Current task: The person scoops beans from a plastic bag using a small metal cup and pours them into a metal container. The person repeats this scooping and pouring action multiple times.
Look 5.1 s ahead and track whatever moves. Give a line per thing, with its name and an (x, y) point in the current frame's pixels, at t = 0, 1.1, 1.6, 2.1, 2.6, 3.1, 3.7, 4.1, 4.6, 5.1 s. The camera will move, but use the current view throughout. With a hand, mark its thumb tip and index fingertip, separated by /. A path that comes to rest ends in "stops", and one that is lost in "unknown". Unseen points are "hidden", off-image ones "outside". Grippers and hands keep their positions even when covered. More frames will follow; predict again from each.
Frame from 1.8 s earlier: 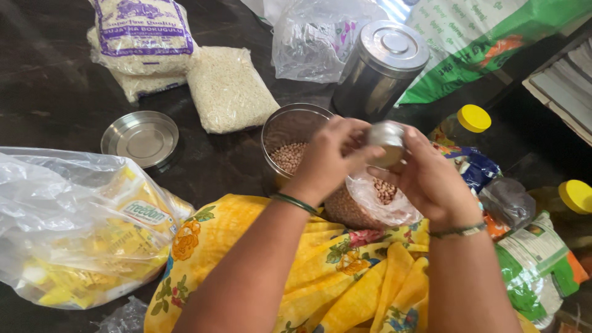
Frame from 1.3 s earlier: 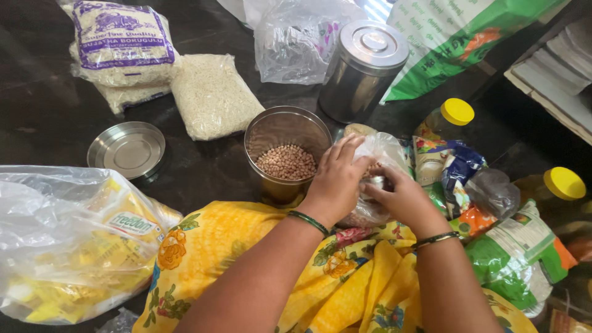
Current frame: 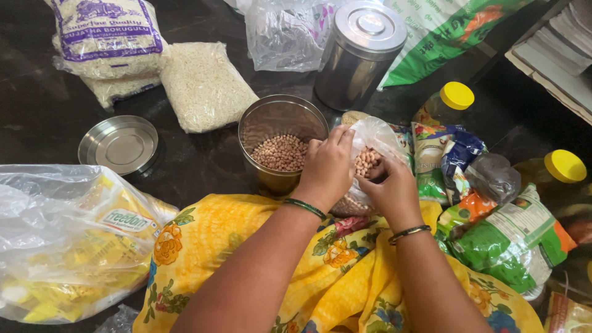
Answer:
small steel cup: (368, 167) (325, 142) (291, 143) (296, 141) (300, 140) (330, 118) (371, 167) (371, 173) stops
left hand: (348, 163)/(351, 131) (318, 115)/(327, 106) (284, 104)/(288, 113) (283, 105)/(280, 114) (299, 136)/(283, 120) (320, 127)/(313, 104) (356, 164)/(367, 148) (353, 172)/(361, 150) (352, 182)/(359, 149) (346, 177)/(359, 150)
right hand: (360, 179)/(376, 180) (321, 160)/(342, 154) (294, 137)/(299, 122) (302, 120)/(297, 126) (310, 115)/(298, 131) (354, 106)/(336, 107) (361, 172)/(367, 157) (361, 189)/(367, 173) (360, 187)/(376, 180) (355, 181)/(376, 161)

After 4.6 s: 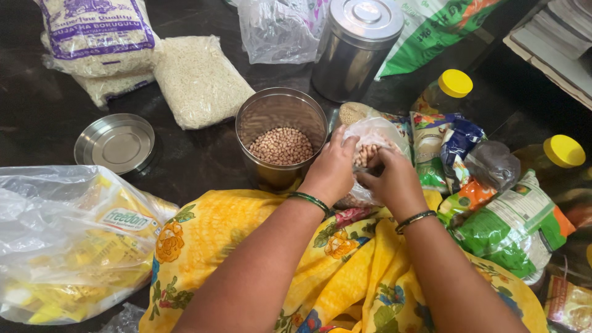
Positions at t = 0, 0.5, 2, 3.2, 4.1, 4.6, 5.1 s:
small steel cup: (367, 159) (367, 163) (290, 132) (370, 115) (377, 166) (374, 164) (380, 165)
left hand: (350, 172)/(356, 139) (344, 168)/(355, 140) (277, 89)/(279, 97) (350, 129)/(351, 100) (356, 149)/(363, 130) (360, 142)/(368, 123) (369, 149)/(387, 119)
right hand: (358, 178)/(374, 169) (353, 171)/(373, 150) (289, 118)/(294, 103) (387, 109)/(372, 104) (366, 174)/(385, 164) (370, 181)/(389, 175) (371, 180)/(387, 159)

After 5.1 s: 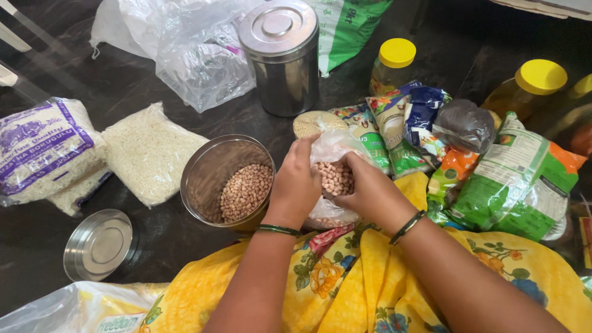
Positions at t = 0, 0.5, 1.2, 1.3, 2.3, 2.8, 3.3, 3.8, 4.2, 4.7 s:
small steel cup: (336, 179) (340, 183) (269, 185) (259, 184) (228, 181) (229, 178) (326, 159) (333, 179) (327, 181) (329, 176)
left hand: (314, 170)/(317, 135) (308, 166)/(309, 136) (240, 169)/(253, 156) (235, 166)/(249, 155) (209, 160)/(226, 165) (207, 153)/(227, 169) (326, 178)/(312, 153) (316, 182)/(320, 169) (313, 184)/(315, 162) (312, 184)/(315, 160)
right hand: (332, 198)/(341, 169) (343, 210)/(323, 166) (271, 210)/(254, 166) (259, 210)/(243, 165) (227, 158)/(230, 167) (234, 153)/(231, 173) (335, 151)/(326, 146) (324, 184)/(338, 173) (320, 189)/(329, 162) (327, 193)/(343, 184)

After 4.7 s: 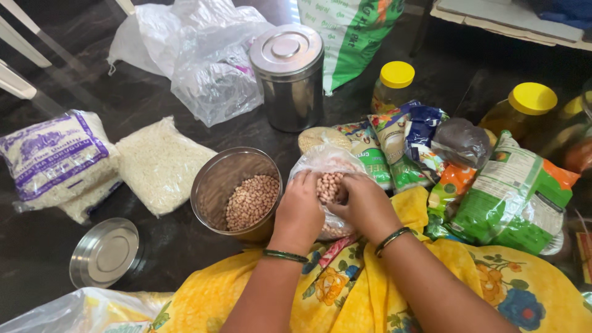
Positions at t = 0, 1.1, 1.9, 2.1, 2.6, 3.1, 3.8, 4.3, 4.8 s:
small steel cup: (331, 190) (315, 189) (232, 197) (233, 193) (230, 185) (333, 173) (330, 192) (332, 189) (328, 191)
left hand: (314, 196)/(318, 174) (296, 172)/(309, 165) (207, 171)/(220, 177) (218, 175)/(224, 178) (218, 175)/(221, 182) (316, 186)/(308, 155) (319, 194)/(315, 181) (317, 197)/(314, 182) (311, 196)/(310, 184)
right hand: (329, 206)/(344, 197) (311, 209)/(308, 170) (229, 177)/(227, 174) (233, 168)/(231, 170) (239, 162)/(232, 177) (337, 164)/(338, 156) (324, 200)/(327, 184) (329, 206)/(344, 198) (320, 208)/(328, 179)

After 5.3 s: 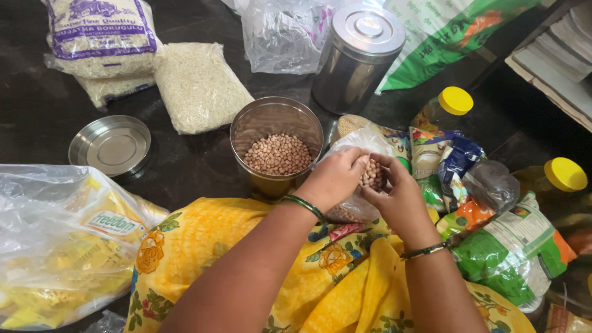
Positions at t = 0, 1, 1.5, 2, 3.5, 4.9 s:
small steel cup: (373, 175) (286, 145) (291, 139) (344, 123) (371, 179) (344, 149)
left hand: (365, 159)/(365, 156) (278, 110)/(276, 119) (291, 130)/(277, 125) (336, 134)/(330, 109) (353, 183)/(364, 164) (327, 130)/(337, 119)
right hand: (360, 188)/(371, 158) (288, 123)/(286, 117) (304, 114)/(290, 126) (372, 115)/(343, 122) (363, 194)/(382, 187) (329, 166)/(344, 125)

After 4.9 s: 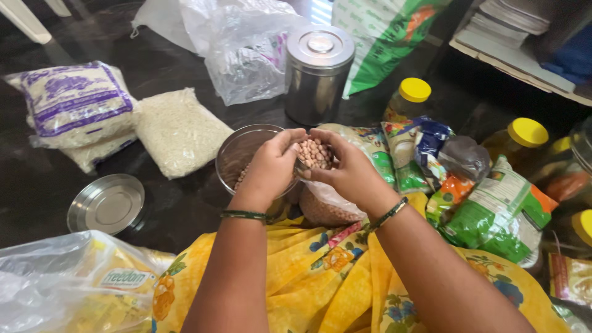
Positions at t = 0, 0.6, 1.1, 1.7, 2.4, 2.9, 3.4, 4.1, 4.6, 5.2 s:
small steel cup: (314, 156) (274, 157) (269, 154) (289, 142) (357, 181) (351, 176) (350, 173) (351, 176) (349, 172) (281, 152)
left hand: (296, 144)/(303, 132) (259, 136)/(255, 140) (267, 141)/(254, 140) (281, 134)/(271, 132) (343, 177)/(350, 159) (339, 181)/(344, 157) (337, 181)/(343, 157) (335, 185)/(343, 159) (337, 185)/(345, 149) (265, 159)/(272, 129)
right hand: (305, 175)/(310, 135) (266, 147)/(267, 135) (273, 131)/(267, 140) (303, 122)/(288, 136) (351, 184)/(353, 174) (346, 188)/(351, 172) (348, 191)/(359, 183) (344, 190)/(356, 161) (341, 189)/(350, 153) (280, 167)/(277, 133)

